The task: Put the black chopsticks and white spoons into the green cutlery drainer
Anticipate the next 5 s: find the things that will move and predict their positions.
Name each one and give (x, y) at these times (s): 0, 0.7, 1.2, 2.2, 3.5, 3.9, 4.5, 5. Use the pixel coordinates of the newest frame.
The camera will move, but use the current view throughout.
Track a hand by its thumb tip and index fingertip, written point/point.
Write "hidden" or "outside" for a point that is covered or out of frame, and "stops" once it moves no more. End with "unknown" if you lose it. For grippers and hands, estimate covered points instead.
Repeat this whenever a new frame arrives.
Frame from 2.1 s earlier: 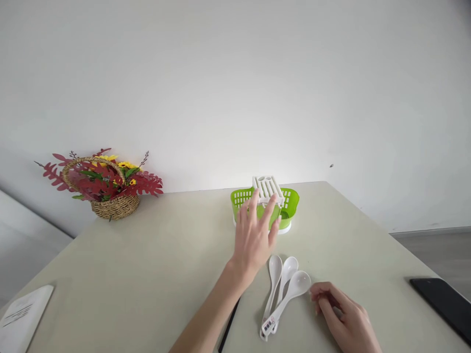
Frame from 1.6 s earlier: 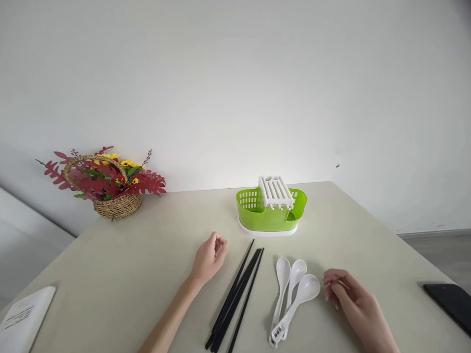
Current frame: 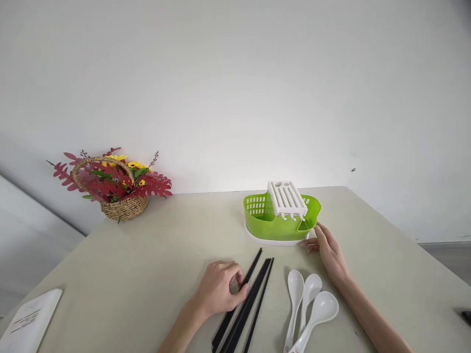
pair of black chopsticks: (238, 295) (237, 296) (237, 297) (222, 264) (232, 262) (237, 266) stops
left hand: (244, 285)/(240, 286) (246, 285)/(241, 286) (242, 285)/(239, 283) (227, 263)/(224, 267) (226, 251)/(233, 262) (234, 257)/(245, 269) (237, 259)/(250, 260) (238, 259)/(252, 260)
right hand: (315, 226)/(310, 220) (314, 227)/(310, 222) (314, 227)/(309, 223) (321, 237)/(317, 232) (295, 254)/(290, 259) (280, 272)/(271, 265) (280, 263)/(270, 263) (284, 260)/(272, 267)

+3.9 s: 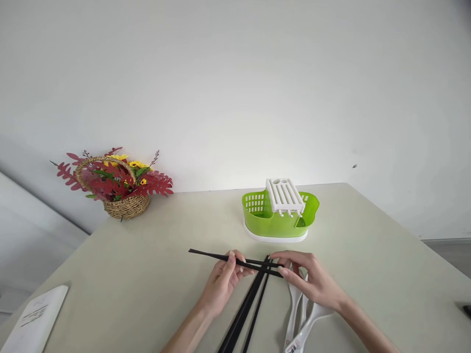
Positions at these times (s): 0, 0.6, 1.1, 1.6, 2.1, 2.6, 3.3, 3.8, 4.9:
pair of black chopsticks: (237, 262) (239, 260) (238, 260) (238, 260) (238, 260) (240, 250) (205, 215) (250, 188) (262, 190)
left hand: (233, 253)/(245, 265) (237, 255)/(250, 256) (237, 255)/(252, 256) (239, 256)/(252, 256) (239, 256)/(252, 258) (226, 246)/(233, 248) (191, 216)/(196, 220) (255, 180)/(247, 190) (242, 203)/(240, 203)
right hand: (279, 268)/(270, 261) (280, 259)/(269, 259) (283, 256)/(272, 263) (282, 259)/(271, 268) (281, 260)/(274, 267) (285, 253)/(281, 260) (315, 237)/(310, 245) (334, 225)/(327, 225) (319, 229)/(313, 231)

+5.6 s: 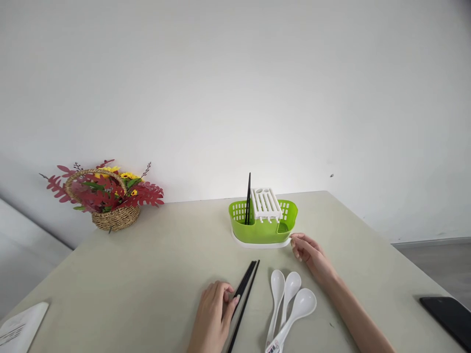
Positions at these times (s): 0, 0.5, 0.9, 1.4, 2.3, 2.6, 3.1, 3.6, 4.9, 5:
pair of black chopsticks: (233, 303) (203, 294) (195, 289) (229, 254) (243, 248) stops
left hand: (237, 297)/(234, 300) (208, 291)/(209, 293) (196, 284)/(203, 290) (221, 245)/(220, 242) (238, 248)/(237, 248) (240, 249)/(238, 249) (240, 250)/(238, 251) (241, 251)/(238, 250) (235, 247)/(238, 250) (235, 246)/(238, 250)
right hand: (295, 238)/(290, 240) (293, 238)/(290, 240) (293, 239)/(289, 240) (294, 238)/(290, 240) (279, 249)/(272, 249) (280, 246)/(274, 249) (279, 248)/(274, 250) (278, 250)/(274, 250) (280, 251)/(277, 251) (280, 252)/(278, 252)

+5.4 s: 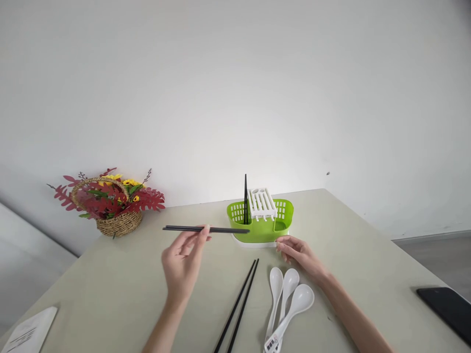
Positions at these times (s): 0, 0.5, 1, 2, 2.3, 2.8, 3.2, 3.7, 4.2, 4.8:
pair of black chopsticks: (207, 229) (231, 195) (241, 199) stops
pair of black chopsticks: (239, 306) (239, 306) (239, 306) (239, 306) (239, 306) (229, 302) (225, 296) (234, 259) (241, 251) (238, 253)
left hand: (208, 230)/(206, 229) (235, 192)/(231, 194) (247, 195)/(241, 200) (238, 200)/(234, 197) (248, 263)/(241, 259) (227, 305)/(227, 306) (218, 297)/(220, 304) (235, 256)/(234, 257) (245, 246)/(248, 247) (245, 249)/(249, 250)
right hand: (280, 245)/(275, 243) (280, 240)/(275, 245) (279, 238)/(274, 242) (278, 238)/(274, 243) (278, 240)/(274, 244) (278, 242)/(274, 248) (278, 243)/(275, 249) (279, 242)/(274, 246) (272, 250)/(271, 258) (270, 254)/(272, 265)

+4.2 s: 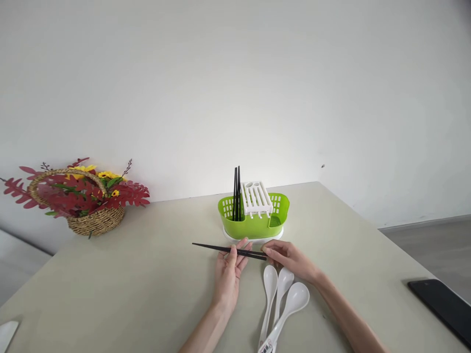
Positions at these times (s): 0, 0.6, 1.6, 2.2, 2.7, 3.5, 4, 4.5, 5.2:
pair of black chopsticks: (232, 251) (229, 254) (230, 253) (231, 250) (230, 250) (231, 250) (232, 247) (184, 226) (225, 190)
left hand: (237, 246)/(240, 246) (236, 249)/(241, 249) (240, 251)/(242, 249) (237, 247)/(242, 249) (238, 248)/(242, 248) (234, 247)/(241, 247) (232, 245)/(236, 245) (187, 227)/(184, 227) (234, 187)/(224, 194)
right hand: (265, 250)/(264, 256) (264, 254)/(265, 264) (266, 251)/(266, 258) (268, 251)/(267, 253) (267, 252)/(267, 254) (267, 253)/(267, 255) (270, 248)/(269, 250) (271, 251)/(266, 243) (274, 244)/(269, 240)

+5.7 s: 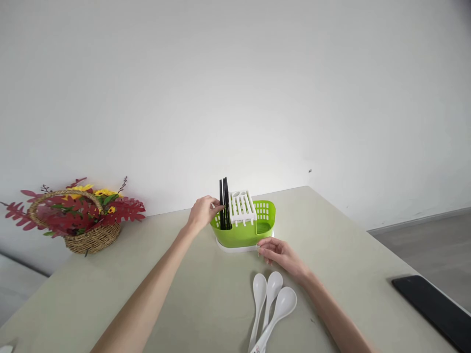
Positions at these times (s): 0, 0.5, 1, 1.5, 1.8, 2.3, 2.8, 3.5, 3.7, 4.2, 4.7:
white spoon: (275, 318) (275, 318) (275, 318) (290, 303) (297, 310) (262, 318) (175, 204) (210, 215) (209, 215) (208, 213) (211, 211)
left hand: (228, 205)/(222, 210) (209, 212)/(208, 210) (253, 282)/(252, 280) (297, 325)/(290, 295) (294, 319)/(295, 300) (273, 300)/(270, 277) (176, 205)/(162, 191) (212, 216)/(206, 207) (211, 216)/(206, 207) (208, 210)/(206, 205) (214, 206)/(211, 203)

